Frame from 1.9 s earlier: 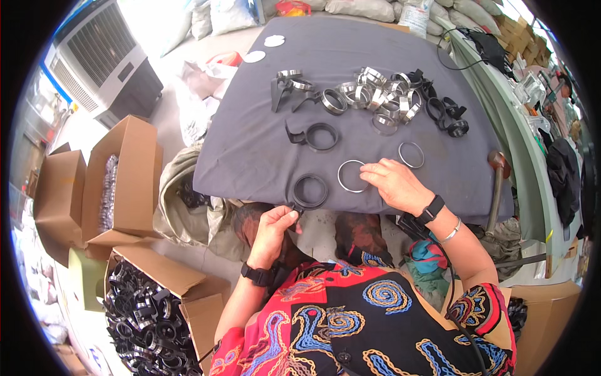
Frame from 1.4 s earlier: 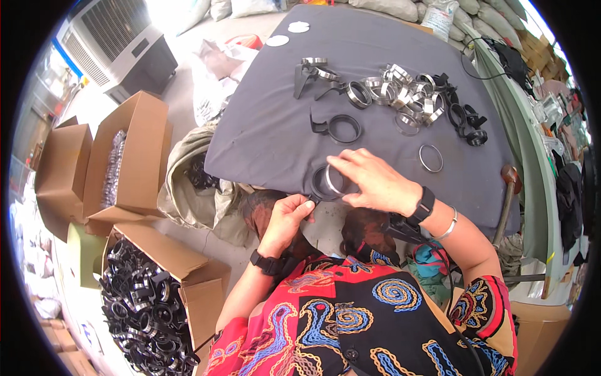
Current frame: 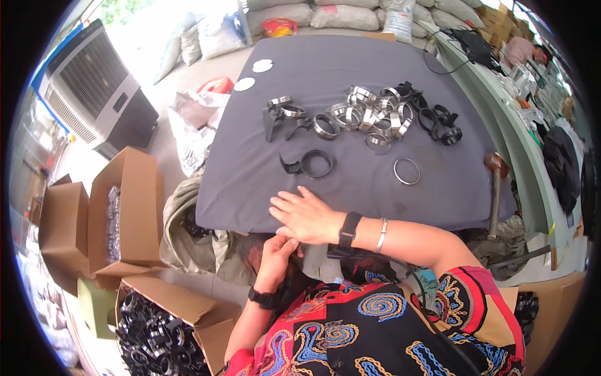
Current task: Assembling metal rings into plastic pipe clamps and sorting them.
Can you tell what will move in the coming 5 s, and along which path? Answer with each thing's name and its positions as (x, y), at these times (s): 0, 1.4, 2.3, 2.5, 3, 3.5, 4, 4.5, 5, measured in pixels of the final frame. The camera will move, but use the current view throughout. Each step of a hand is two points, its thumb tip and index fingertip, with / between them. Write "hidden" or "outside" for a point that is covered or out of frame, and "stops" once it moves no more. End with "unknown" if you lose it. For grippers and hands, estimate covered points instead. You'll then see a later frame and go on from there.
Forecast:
black plastic pipe clamp: hidden hidden (425, 76) (386, 159) (321, 211) (315, 216) (314, 214) (299, 217) hidden
shiny metal ring: (406, 171) (406, 171) (406, 171) (405, 171) (405, 171) (382, 199) (316, 212) (304, 215) hidden
left hand: (297, 239)/(303, 240) (274, 126)/(274, 136) (270, 168)/(274, 159) (369, 204)/(363, 176) (306, 233)/(307, 244) (299, 238)/(302, 244) (305, 236)/(310, 243) (309, 239)/(314, 245) (301, 244)/(306, 249)
right hand: (283, 232)/(276, 208) (354, 121)/(354, 117) (420, 89)/(432, 92) (378, 156)/(391, 171) (396, 182)/(411, 163) (389, 209)/(378, 181) (320, 229)/(324, 198) (301, 229)/(299, 201) (288, 233)/(280, 207)

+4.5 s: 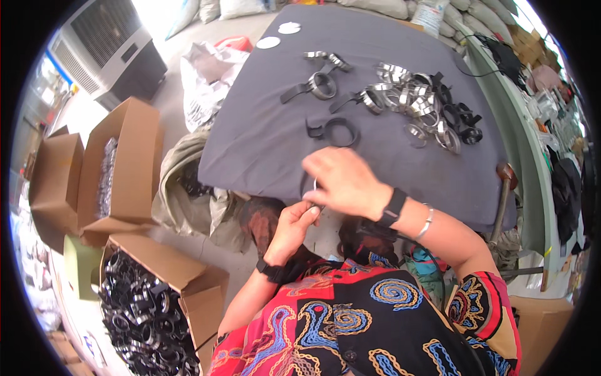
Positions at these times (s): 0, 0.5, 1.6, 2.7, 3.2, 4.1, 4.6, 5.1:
black plastic pipe clamp: (311, 185) hidden (304, 94) stops
shiny metal ring: (317, 183) hidden (306, 93) stops
black plastic pipe clamp: hidden hidden (441, 101) (316, 183) (321, 181) (318, 186) (320, 183) (323, 182)
shiny metal ring: hidden hidden hidden hidden hidden hidden (425, 129) (409, 130)
left hand: (317, 210)/(321, 217) (307, 214)/(312, 220) (277, 115)/(274, 111) (300, 205)/(305, 217) (305, 205)/(309, 216) (308, 211)/(311, 221) stops
right hand: (312, 198)/(314, 168) (296, 200)/(291, 172) (459, 140)/(454, 136) (459, 135)/(461, 126) (434, 125)/(437, 120) (403, 112)/(397, 98) (422, 139)/(423, 133) (414, 137)/(414, 139)

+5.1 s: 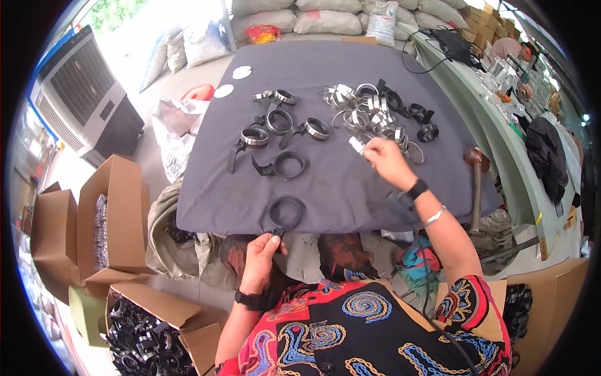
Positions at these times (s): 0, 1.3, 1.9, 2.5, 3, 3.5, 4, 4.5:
shiny metal ring: (359, 147) (341, 193) (345, 192) (365, 189) (366, 194) (340, 202) (288, 213) (283, 214)
right hand: (365, 152)/(366, 153) (347, 209)/(338, 173) (342, 217)/(345, 166) (374, 193)/(360, 171) (387, 202)/(353, 188) (359, 206)/(332, 192) (303, 226)/(278, 199) (296, 229)/(275, 204)

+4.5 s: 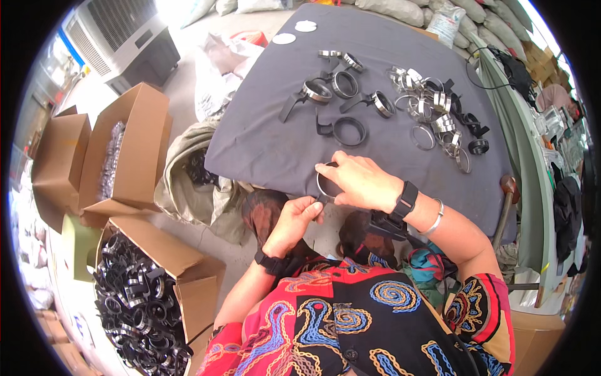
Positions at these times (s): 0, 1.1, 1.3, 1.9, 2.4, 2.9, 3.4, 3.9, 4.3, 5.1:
black plastic pipe clamp: (328, 183) (334, 87) (340, 85) stops
shiny metal ring: (330, 180) (337, 85) (342, 84) stops
black plastic pipe clamp: (479, 147) (479, 147) (479, 147) (488, 147) (355, 178) (331, 185) (331, 185) (333, 185) (327, 186) (348, 127)
shiny metal ring: (423, 137) (423, 137) (423, 137) (423, 137) (423, 137) (404, 171) (401, 176) (345, 183) (330, 184) (350, 123)
left hand: (321, 205)/(324, 214) (313, 101)/(303, 105) (318, 91)/(311, 87) (316, 166)/(318, 158) (341, 203)/(340, 215) (314, 207)/(316, 219) (316, 206)/(316, 219) (318, 204)/(319, 216) (319, 206)/(319, 217) (312, 208)/(314, 217)
right hand: (338, 200)/(324, 168) (407, 152)/(411, 139) (439, 146)/(441, 140) (492, 143)/(495, 140) (407, 149)/(415, 143) (419, 158)/(416, 163) (406, 192)/(403, 157) (360, 200)/(341, 166) (348, 199)/(320, 175) (302, 191)/(297, 168)

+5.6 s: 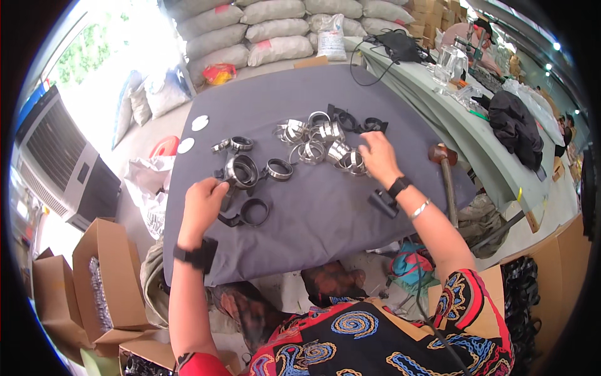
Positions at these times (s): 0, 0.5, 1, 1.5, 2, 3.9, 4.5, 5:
black plastic pipe clamp: (240, 173) (248, 185) stops
shiny metal ring: (241, 171) (248, 184) stops
black plastic pipe clamp: (374, 126) (393, 130) (306, 211) (263, 254) (264, 256) (261, 261) (257, 270) (245, 262)
shiny metal ring: (376, 169) (376, 169) (376, 169) (373, 165) (351, 211) (299, 240) (254, 268) (244, 260)
left hand: (224, 190)/(217, 196) (240, 233)/(238, 225) (303, 233)/(318, 234) (256, 274)/(263, 282) (261, 277)/(265, 285) (262, 279)/(268, 287) (264, 279)/(271, 287) (264, 284)/(272, 286)
right hand: (360, 146)/(361, 136) (394, 133)/(394, 135) (331, 241)/(329, 242) (375, 168)/(374, 170) (358, 202)/(359, 190) (322, 242)/(293, 222) (283, 257)/(253, 261) (254, 277)/(238, 259)

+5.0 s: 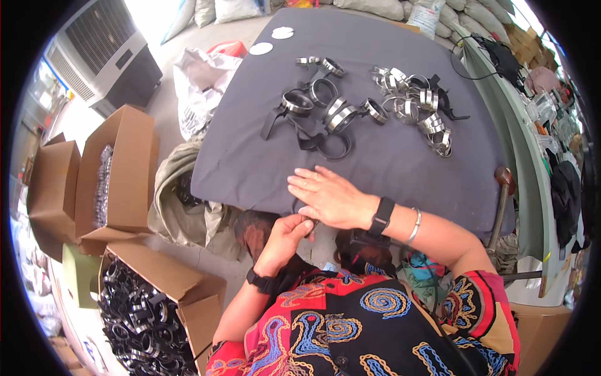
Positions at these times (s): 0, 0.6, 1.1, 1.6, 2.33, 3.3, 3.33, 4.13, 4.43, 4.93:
black plastic pipe clamp: (322, 193) (319, 174) (322, 89) (324, 69) stops
shiny metal ring: (324, 191) (321, 173) (324, 87) (325, 68) stops
black plastic pipe clamp: (444, 102) (444, 102) (444, 102) (444, 102) (444, 102) (449, 103) (447, 106) (342, 180) (336, 189) (328, 198)
shiny metal ring: hidden hidden hidden hidden hidden (404, 127) (404, 127) (404, 127) (399, 125) (381, 171)
left hand: (309, 224)/(316, 228) (296, 202)/(296, 213) (296, 104)/(302, 114) (304, 110)/(287, 86) (323, 120)/(330, 85) (306, 176)/(306, 160) (308, 176)/(307, 161) (322, 192)/(326, 201) (314, 214)/(317, 227) (308, 217)/(309, 230)
right hand: (303, 212)/(292, 185) (337, 202)/(338, 152) (336, 144)/(352, 100) (370, 82)/(371, 68) (394, 109)/(397, 105) (461, 108)/(458, 108) (463, 108)/(460, 109) (391, 169)/(395, 163) (405, 123)/(409, 125) (382, 189)/(389, 166)

